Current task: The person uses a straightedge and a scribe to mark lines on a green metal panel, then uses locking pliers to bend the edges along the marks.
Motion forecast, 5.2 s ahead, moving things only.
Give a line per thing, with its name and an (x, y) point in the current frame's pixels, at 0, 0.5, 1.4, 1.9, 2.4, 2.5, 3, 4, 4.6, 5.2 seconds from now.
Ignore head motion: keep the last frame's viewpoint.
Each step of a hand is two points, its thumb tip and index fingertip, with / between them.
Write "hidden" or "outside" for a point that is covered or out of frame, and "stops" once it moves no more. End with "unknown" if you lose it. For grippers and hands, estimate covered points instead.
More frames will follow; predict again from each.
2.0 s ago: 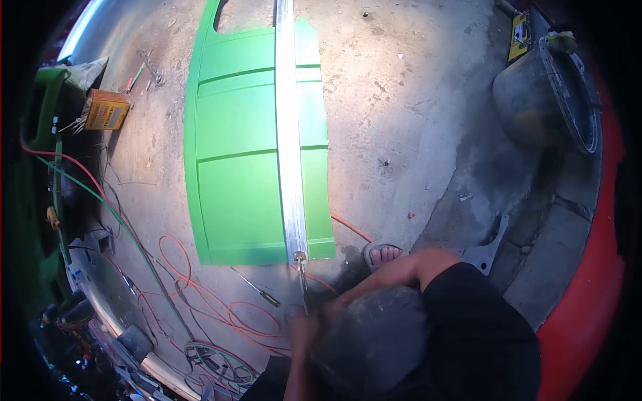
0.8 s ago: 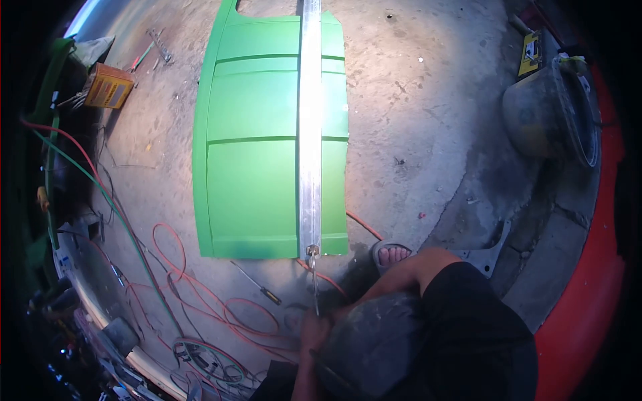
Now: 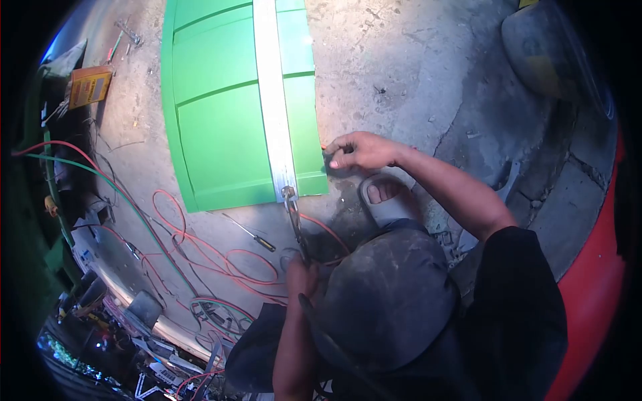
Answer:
long aluminum straightedge bar: (270, 70) (270, 70) (267, 51) (265, 41) (265, 38) (265, 38) (264, 38) (265, 44) (268, 65) (268, 65)
right hand: (333, 165)/(329, 154) (295, 54)/(300, 33) (290, 83)/(252, 45) (283, 59)/(254, 47) (272, 54)/(255, 48) (272, 54)/(255, 47) (276, 55)/(254, 47) (306, 176)/(300, 148) (302, 196)/(296, 172) (301, 193)/(297, 172)

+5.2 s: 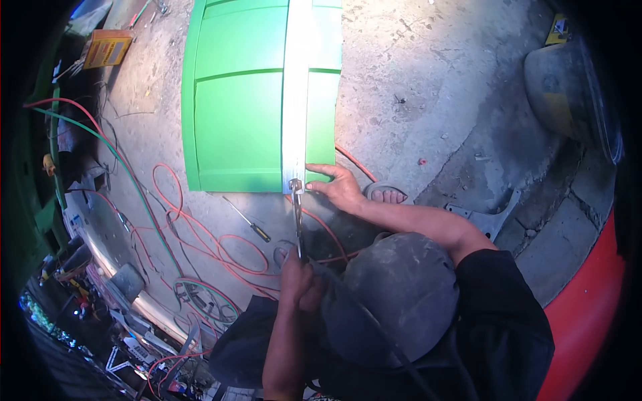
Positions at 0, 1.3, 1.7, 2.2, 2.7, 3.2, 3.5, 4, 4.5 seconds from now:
long aluminum straightedge bar: (297, 56) (297, 56) (296, 56) (298, 53) (298, 49) (298, 25) (298, 25) (295, 23) (297, 20)
left hand: (304, 258)/(302, 254) (308, 267)/(303, 253) (304, 267)/(300, 249) (310, 257)/(302, 250) (316, 256)/(298, 252) (271, 198)/(263, 189) (281, 196)/(275, 188) (284, 193)/(284, 188) (283, 190)/(284, 188)
right hand: (309, 188)/(307, 167) (308, 188)/(307, 167) (308, 188)/(307, 167) (310, 187)/(308, 168) (312, 188)/(310, 165) (341, 51)/(347, 36) (302, 39)/(320, 23) (288, 51)/(317, 26) (289, 50)/(317, 25)

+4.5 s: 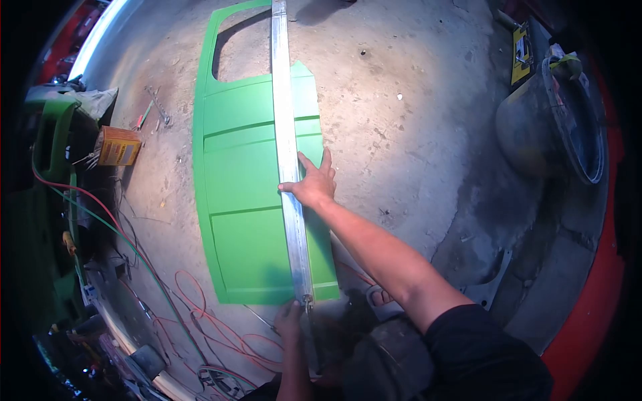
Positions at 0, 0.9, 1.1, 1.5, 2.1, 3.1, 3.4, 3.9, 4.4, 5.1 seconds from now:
screwdriver scribe with black and yellow handle: (263, 319) (263, 319) (263, 319) (263, 319) (263, 319) (267, 319) (199, 300) (254, 108) (255, 85) (257, 139)
long aluminum straightedge bar: (286, 145) (282, 144) (282, 145) (282, 145) (286, 145) (306, 134) stops
left hand: (295, 302)/(296, 299) (295, 303)/(296, 298) (294, 303)/(296, 298) (295, 304)/(295, 299) (296, 302)/(296, 299) (281, 328)/(275, 329) (215, 300)/(211, 295) (256, 118)/(254, 113) (252, 97)/(256, 95) (255, 155)/(256, 146)
right hand: (283, 188)/(303, 155) (298, 173)/(297, 154) (298, 175)/(298, 155) (297, 174)/(296, 154) (297, 177)/(297, 133) (294, 178)/(286, 128) (292, 187)/(284, 132) (291, 187)/(285, 127) stops

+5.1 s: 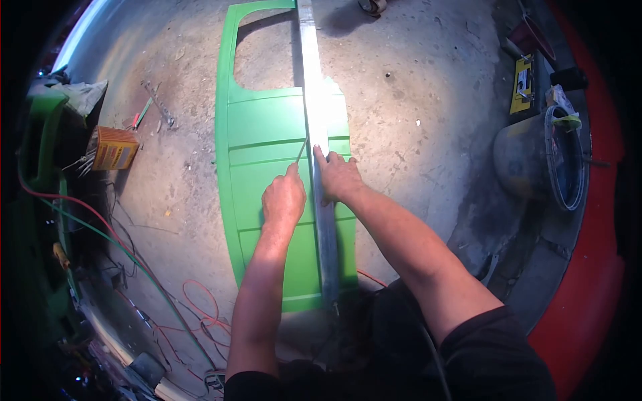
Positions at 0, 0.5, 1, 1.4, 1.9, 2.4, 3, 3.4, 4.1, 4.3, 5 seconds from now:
screwdriver scribe with black and yellow handle: (298, 160) (297, 149) (293, 105) (296, 103) (298, 136) (301, 159) (304, 177) (306, 239) (301, 139) (303, 166) (310, 237)
left hand: (296, 176)/(293, 166) (295, 165)/(292, 155) (289, 118)/(290, 115) (291, 113)/(291, 109) (294, 153)/(293, 148) (299, 177)/(296, 169) (303, 193)/(300, 189) (307, 255)/(303, 246) (302, 154)/(298, 149) (303, 181)/(299, 177) (310, 258)/(304, 243)

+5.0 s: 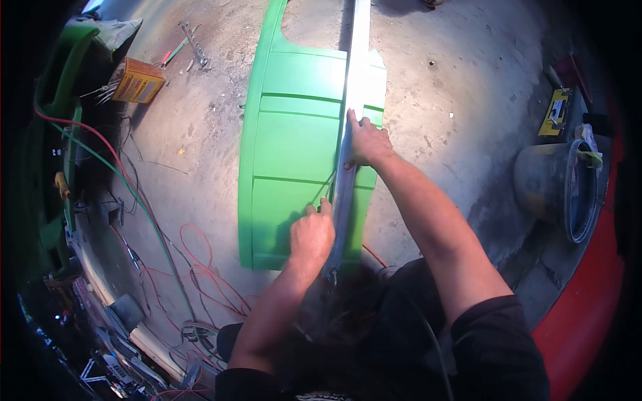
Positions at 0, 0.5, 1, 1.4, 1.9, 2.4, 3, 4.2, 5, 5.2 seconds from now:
screwdriver scribe with black and yellow handle: (327, 195) (322, 232) (314, 262) (324, 224) (315, 285) (305, 288) (306, 297) (311, 296) (321, 215) (324, 210)
left hand: (323, 217)/(320, 201) (317, 256)/(316, 238) (313, 278)/(308, 265) (321, 245)/(318, 230) (315, 304)/(312, 290) (307, 309)/(304, 296) (305, 312)/(303, 299) (310, 315)/(307, 300) (320, 234)/(317, 217) (321, 232)/(318, 215)

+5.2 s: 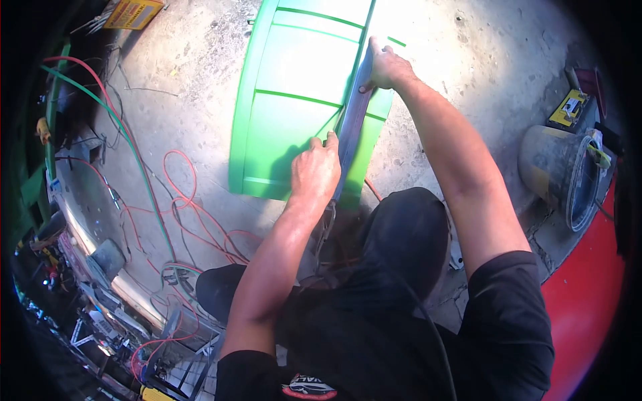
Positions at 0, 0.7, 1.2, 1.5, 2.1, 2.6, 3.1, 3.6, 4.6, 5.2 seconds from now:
screwdriver scribe with black and yellow handle: (334, 130) (313, 210) (305, 235) (310, 196) (331, 140) (310, 214) (294, 245) (306, 227) (356, 60) (366, 20)
left hand: (328, 154)/(326, 135) (310, 230)/(309, 213) (303, 253)/(301, 239) (309, 219)/(307, 201) (325, 164)/(324, 143) (307, 235)/(307, 216) (294, 258)/(292, 246) (303, 247)/(302, 233) (350, 76)/(347, 68) (364, 32)/(359, 25)

